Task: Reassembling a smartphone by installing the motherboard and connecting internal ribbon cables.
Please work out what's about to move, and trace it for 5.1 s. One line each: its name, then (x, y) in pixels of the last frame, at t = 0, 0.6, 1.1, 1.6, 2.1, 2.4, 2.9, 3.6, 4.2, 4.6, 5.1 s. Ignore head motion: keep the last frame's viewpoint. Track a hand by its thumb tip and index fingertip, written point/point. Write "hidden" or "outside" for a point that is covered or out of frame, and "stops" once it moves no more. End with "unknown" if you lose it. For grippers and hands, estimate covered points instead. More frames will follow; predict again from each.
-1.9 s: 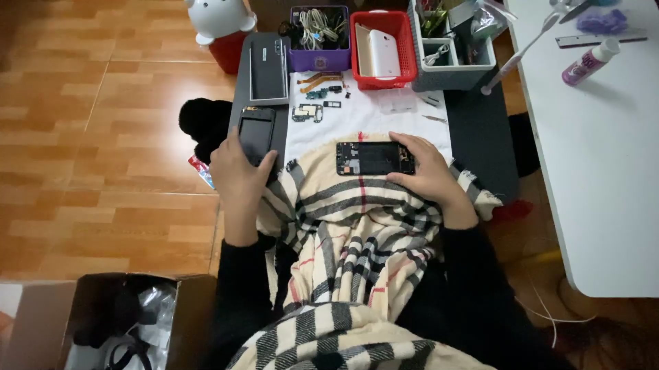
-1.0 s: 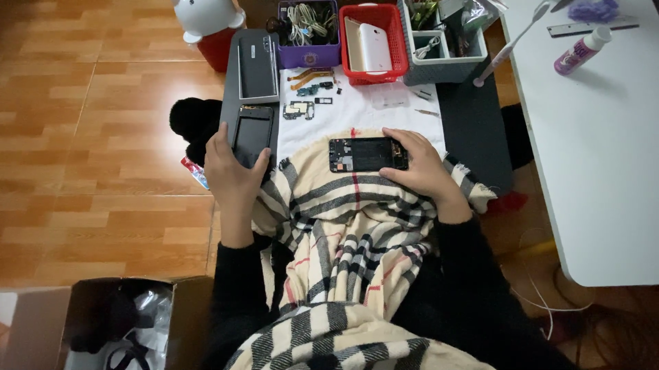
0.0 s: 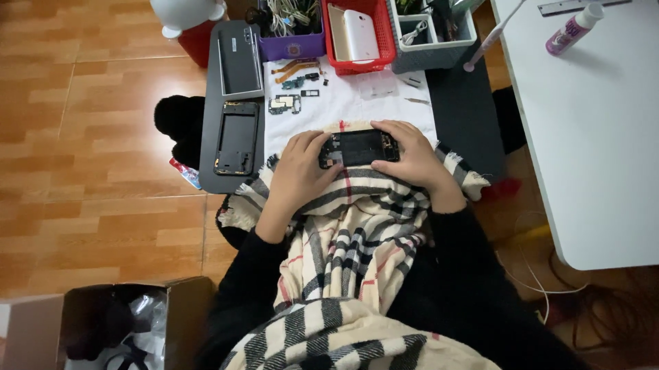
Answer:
motherboard with silver shields: (284, 104) (284, 104) (284, 104) (284, 104) (291, 104) (282, 100) (317, 101) (344, 77) stops
small black camera module: (312, 76) (312, 76) (312, 76) (312, 76) (312, 76) (312, 76) (312, 76) (312, 76) (315, 78) (314, 70) (327, 70)
left hand: (339, 168)/(329, 136) (338, 168)/(327, 135) (341, 171)/(318, 122) (290, 118)/(290, 102) (278, 115)/(282, 95) (254, 110)/(273, 95) (314, 94)/(319, 100) (296, 91)/(293, 91) (313, 79)/(316, 74) (307, 65)/(309, 70) (320, 66)/(322, 68)
right hand: (372, 166)/(374, 124) (382, 145)/(379, 125) (430, 77)/(428, 78) (422, 100)/(423, 94) (419, 107)/(423, 105) (417, 108)/(421, 108) (353, 115)/(348, 104) (359, 81)/(360, 91) (360, 81)/(361, 90) (359, 84)/(360, 92) (356, 81)/(356, 89)

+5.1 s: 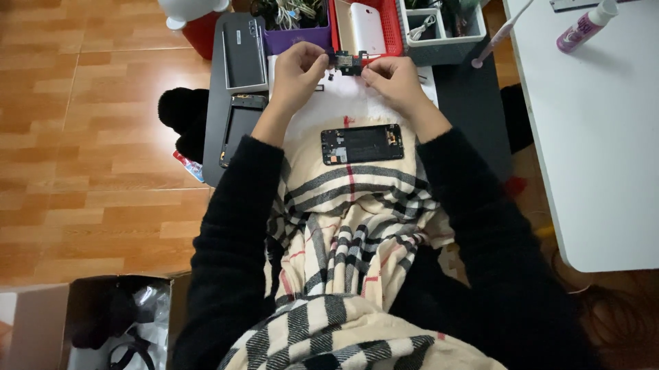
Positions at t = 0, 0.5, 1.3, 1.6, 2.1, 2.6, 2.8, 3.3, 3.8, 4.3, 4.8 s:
motherboard with silver shields: (349, 64) (344, 68) (345, 74) (346, 74) (343, 77) (344, 84) (344, 84) (341, 83) (340, 85) (340, 80) (342, 78)
left hand: (325, 56)/(327, 58) (338, 60)/(337, 63) (346, 70)/(343, 75) (348, 74)/(338, 77) (345, 76)/(343, 66) (350, 83)/(356, 67) (348, 83)/(356, 69) (349, 84)/(357, 72) (351, 81)/(359, 72) (345, 76)/(351, 67) (348, 80)/(352, 61)
right hand: (361, 72)/(361, 80) (353, 80)/(355, 89) (348, 81)/(350, 90) (351, 82)/(350, 90) (353, 75)/(350, 74) (352, 73)/(358, 85) (351, 74)/(358, 86) (350, 74)/(357, 83) (351, 72)/(359, 84) (352, 86)/(356, 89) (353, 85)/(354, 93)

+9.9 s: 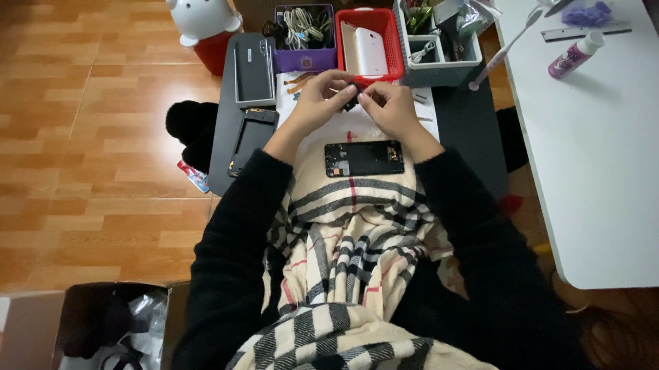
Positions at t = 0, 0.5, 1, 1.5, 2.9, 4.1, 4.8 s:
motherboard with silver shields: (349, 98) (349, 100) (347, 101) (340, 162) (335, 157) (337, 157) (339, 153)
left hand: (355, 88)/(355, 75) (354, 85)/(344, 101) (355, 113)/(354, 93) (346, 178)/(355, 147) (338, 174)/(338, 138) (343, 171)/(344, 141) (344, 162)/(339, 136)
right hand: (360, 94)/(360, 100) (360, 94)/(361, 94) (391, 74)/(381, 71) (384, 77)/(375, 83) (376, 81)/(370, 98) (372, 84)/(374, 107) (368, 90)/(376, 108)

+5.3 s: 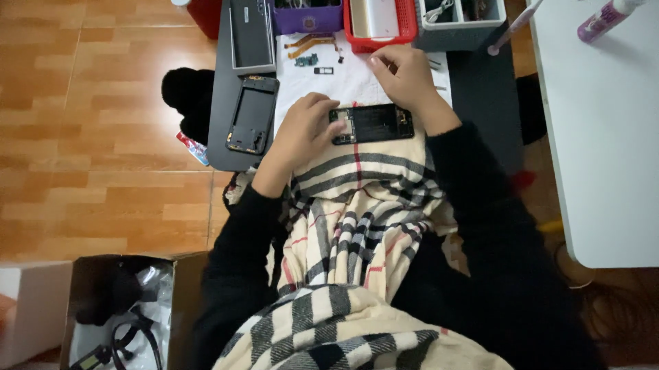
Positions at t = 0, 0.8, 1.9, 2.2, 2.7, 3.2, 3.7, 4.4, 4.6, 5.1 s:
small green charging board: (307, 61) hidden (310, 60) (308, 61) (311, 58) (335, 57) (353, 71) (361, 64) stops
left hand: (345, 123)/(338, 102) (305, 75)/(312, 76) (298, 65)/(310, 47) (304, 67)/(310, 43) (306, 65)/(314, 43) (331, 67)/(330, 26) (341, 72)/(334, 33) (320, 52)/(324, 45) (326, 59)/(327, 52) (326, 64)/(327, 55)
right hand: (370, 58)/(370, 66) (369, 62)/(369, 70) (368, 66)/(369, 76) (367, 67)/(369, 78) (366, 67)/(366, 73) (358, 65)/(351, 65) (360, 66)/(359, 71) (369, 63)/(363, 61) (368, 65)/(363, 60) (366, 68)/(361, 64)

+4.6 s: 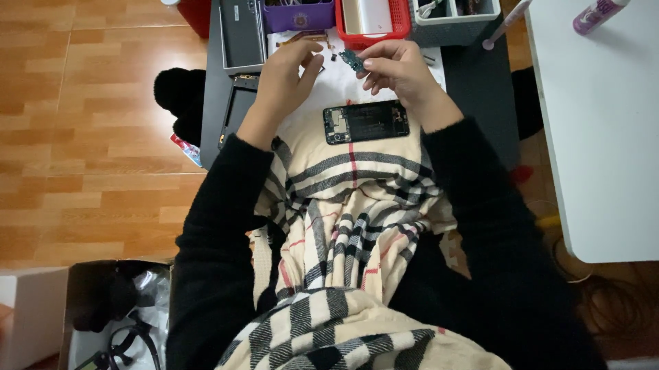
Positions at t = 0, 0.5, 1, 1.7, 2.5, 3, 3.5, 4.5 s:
left hand: (320, 58)/(320, 51) (320, 63)/(321, 54) (321, 63)/(319, 60) (320, 63)/(319, 60) (320, 62)/(319, 66) stops

